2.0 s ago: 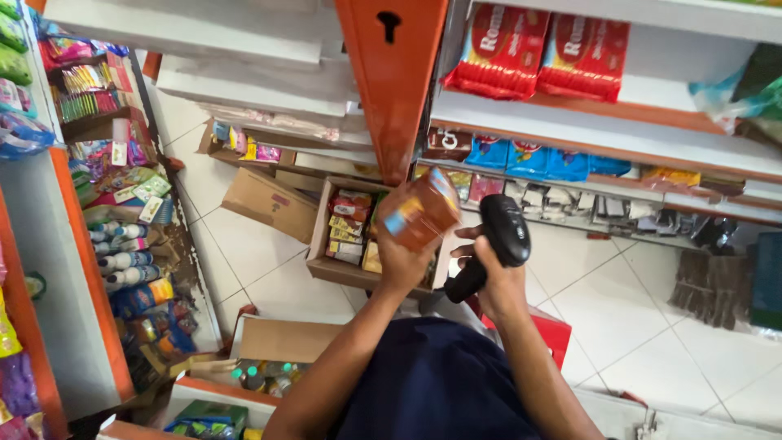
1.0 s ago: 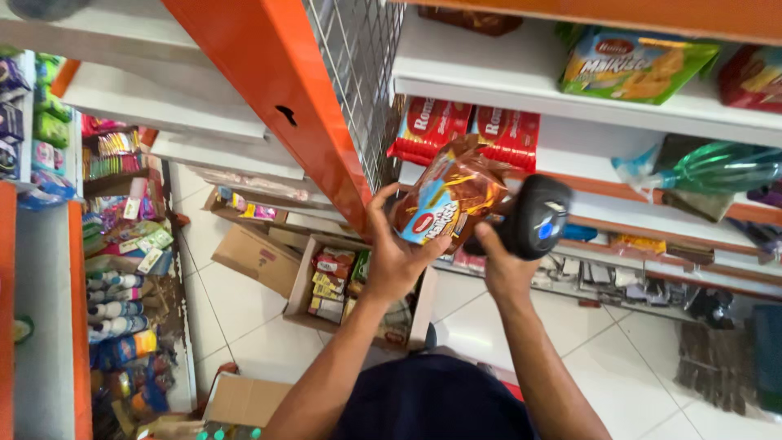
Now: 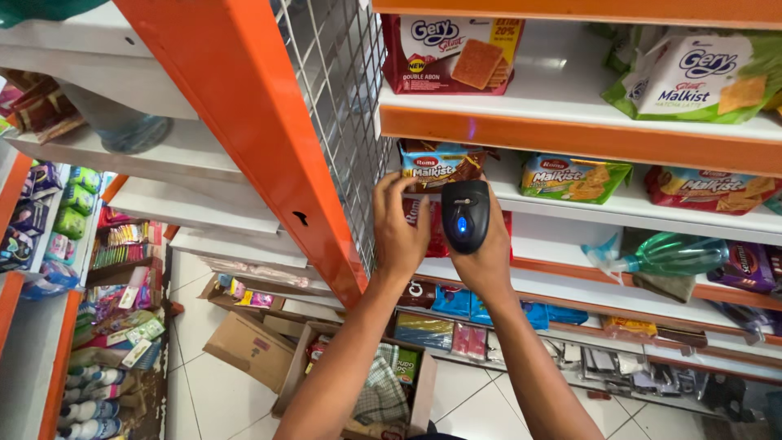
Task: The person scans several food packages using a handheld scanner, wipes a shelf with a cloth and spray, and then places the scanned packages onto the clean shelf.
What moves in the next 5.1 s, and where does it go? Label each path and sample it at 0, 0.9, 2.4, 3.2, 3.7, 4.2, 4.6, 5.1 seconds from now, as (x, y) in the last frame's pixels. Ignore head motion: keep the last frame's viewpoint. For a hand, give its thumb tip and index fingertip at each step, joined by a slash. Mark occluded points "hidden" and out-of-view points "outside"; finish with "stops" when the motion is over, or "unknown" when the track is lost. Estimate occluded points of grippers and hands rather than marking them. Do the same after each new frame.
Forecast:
black handheld barcode scanner: (464, 216) (452, 303) (373, 324) (375, 320) (365, 318) (385, 314) (396, 331) (501, 382)
brown Roma Malkist cracker pack: (441, 164) hidden hidden hidden hidden hidden hidden (476, 40)
red Gery cracker pack: (319, 347) (319, 347) (316, 261) (309, 262) (305, 272) (270, 273) (235, 299) (340, 429)
left hand: (426, 199)/(411, 177) (411, 326)/(416, 322) (368, 303)/(371, 290) (364, 292)/(355, 272) (347, 298)/(344, 281) (343, 305)/(339, 294) (338, 345)/(358, 348) (418, 383)/(431, 349)
right hand: (446, 226)/(479, 182) (438, 317)/(446, 310) (359, 335)/(366, 336) (361, 330)/(366, 333) (353, 327)/(359, 328) (368, 326)/(375, 321) (369, 336)/(381, 321) (461, 389)/(474, 366)

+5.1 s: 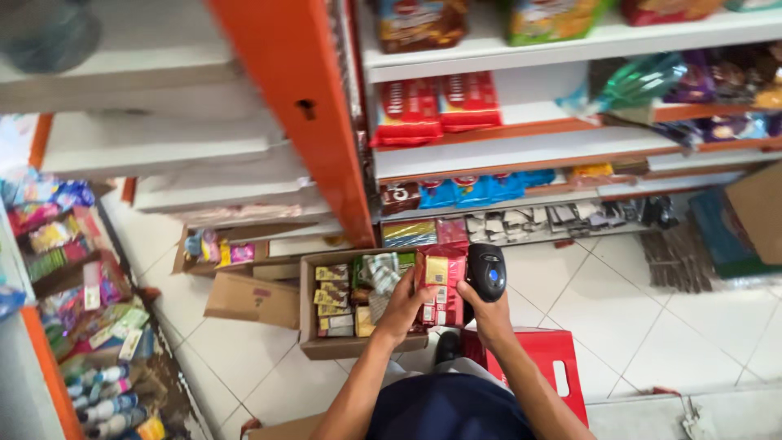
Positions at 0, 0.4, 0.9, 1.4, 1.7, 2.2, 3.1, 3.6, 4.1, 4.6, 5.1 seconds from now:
black handheld barcode scanner: (486, 273) (612, 275) (622, 266) (600, 244) (546, 264) (539, 247) (483, 224) (479, 227) (489, 226) (524, 226) (553, 253)
red Gery cracker pack: (441, 287) (562, 279) (573, 273) (499, 217) (493, 209) (475, 211) (456, 229) (455, 231) (461, 221) (501, 216) (507, 253)
green and white checkered cloth: (384, 279) (384, 279) (384, 279) (384, 279) (384, 279) (384, 279) (391, 224) (396, 218) (444, 202) (482, 205) (485, 242)
left hand: (434, 288)/(433, 265) (574, 291)/(563, 257) (581, 282)/(564, 256) (502, 233)/(483, 222) (503, 227)/(490, 212) (487, 232)/(463, 213) (418, 241)/(402, 237) (400, 226)/(394, 218) (429, 231)/(428, 223) (502, 236)/(492, 226) (469, 224)/(491, 222)
right hand: (461, 285)/(466, 268) (574, 289)/(585, 266) (593, 281)/(595, 272) (574, 256)/(573, 249) (528, 286)/(529, 282) (513, 263)/(514, 262) (467, 243)/(471, 234) (463, 244)/(467, 237) (463, 239)/(470, 236) (503, 243)/(510, 237) (530, 278)/(531, 256)

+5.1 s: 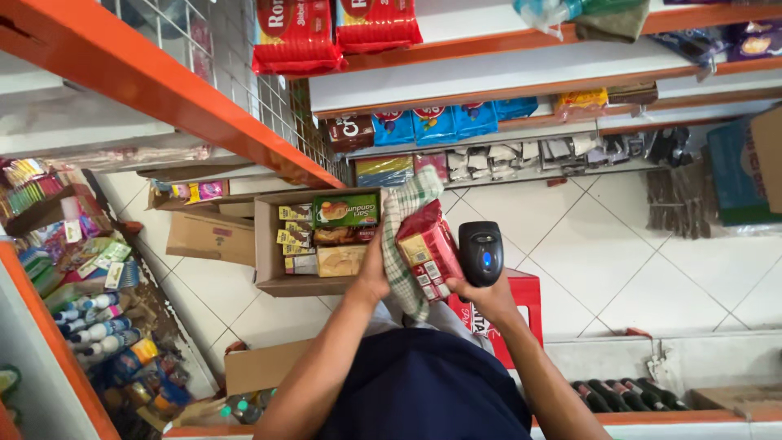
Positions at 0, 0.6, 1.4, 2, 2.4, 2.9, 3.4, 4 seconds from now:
black handheld barcode scanner: (480, 253) (439, 247) (430, 245) (474, 241) (466, 269) (416, 288) (477, 254) (499, 241)
red Gery cracker pack: (429, 251) (407, 261) (388, 244) (419, 253) (384, 211) (386, 205) (408, 221) (437, 228)
green and white checkered cloth: (401, 238) (382, 276) (341, 234) (375, 303) stops
left hand: (385, 216)/(416, 213) (367, 241)/(386, 240) (383, 253)/(373, 220) (406, 284)/(416, 286) (365, 226)/(357, 205) (372, 228)/(355, 197) (393, 263)/(373, 247) (372, 242)/(378, 196)
right hand: (448, 281)/(458, 253) (422, 270)/(423, 263) (405, 272)/(419, 258) (470, 255)/(458, 239) (439, 282)/(439, 272) (382, 305)/(384, 299) (468, 262)/(456, 237) (470, 277)/(466, 214)

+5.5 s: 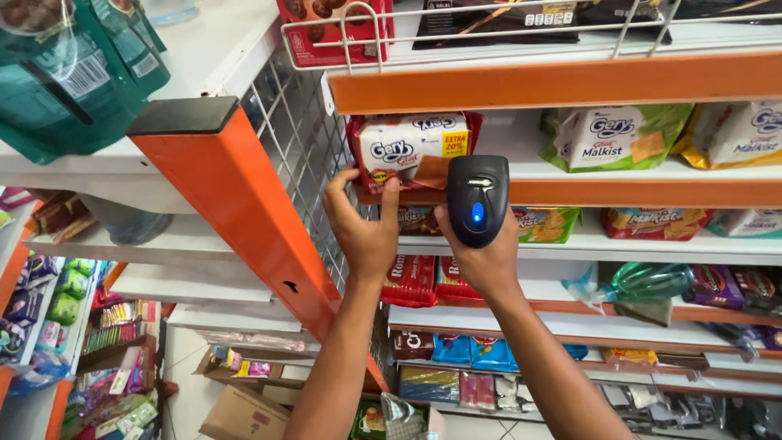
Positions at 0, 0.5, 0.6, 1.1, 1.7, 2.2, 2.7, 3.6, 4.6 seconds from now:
black handheld barcode scanner: (477, 200) (457, 176) (447, 175) (444, 253) (415, 326) (412, 325) (423, 328) (432, 317) (402, 346)
red Gery cracker pack: (413, 149) (424, 122) (429, 112) hidden hidden hidden hidden hidden hidden
green and white checkered cloth: (402, 418) (402, 418) (402, 418) (402, 418) (402, 418) (371, 307) (390, 313) (412, 323) (459, 347)
left hand: (394, 184)/(357, 173) (393, 148)/(370, 137) (395, 142)/(375, 127) (389, 279)/(391, 275) (391, 359)/(389, 356) (411, 347)/(394, 340) (413, 345)/(410, 344) (416, 347)/(400, 340) (397, 358)/(395, 360)
right hand: (437, 210)/(456, 201) (436, 191)/(456, 159) (438, 189)/(468, 144) (438, 263)/(445, 257) (416, 348)/(422, 345) (413, 345)/(419, 340) (421, 345)/(424, 343) (424, 332)/(428, 330) (407, 354)/(401, 347)

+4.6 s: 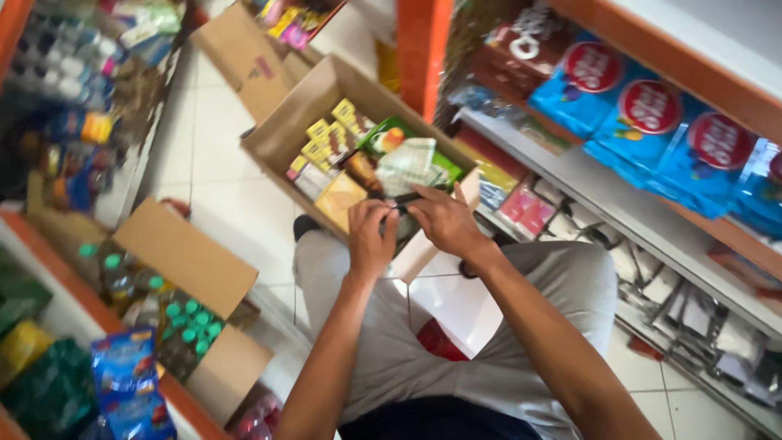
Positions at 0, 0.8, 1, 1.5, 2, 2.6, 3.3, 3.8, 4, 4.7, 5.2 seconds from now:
black handheld barcode scanner: (404, 203) (512, 382) hidden hidden hidden hidden hidden hidden hidden hidden hidden

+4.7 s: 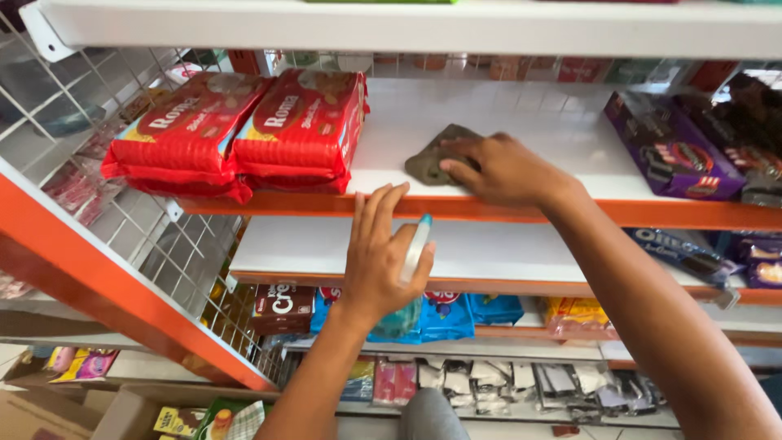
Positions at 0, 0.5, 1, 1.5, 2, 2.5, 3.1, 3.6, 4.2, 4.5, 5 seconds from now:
green spray bottle: (400, 303) (385, 309) (387, 307) (421, 285) (437, 288) (447, 285) (380, 311) (381, 310) (381, 303) stops
olive green wiping cloth: (445, 159) (454, 171) (393, 159) (555, 135) (589, 131) (608, 122) (416, 173) (399, 144) (477, 129) (404, 163) (543, 140)
left hand: (431, 248)/(419, 226) (422, 245)/(407, 233) (419, 242)/(406, 223) (457, 199)/(443, 205) (481, 197)/(458, 211) (486, 194)/(466, 209) (410, 258)/(401, 241) (406, 254)/(398, 237) (406, 248)/(397, 233) stops
right hand: (445, 164)/(446, 155) (460, 180)/(456, 161) (398, 166)/(394, 153) (551, 141)/(553, 131) (583, 125)/(586, 130) (619, 102)/(607, 112) (409, 190)/(401, 176) (399, 164)/(392, 148) (469, 136)/(463, 129) (409, 177)/(401, 158) (532, 144)/(535, 138)

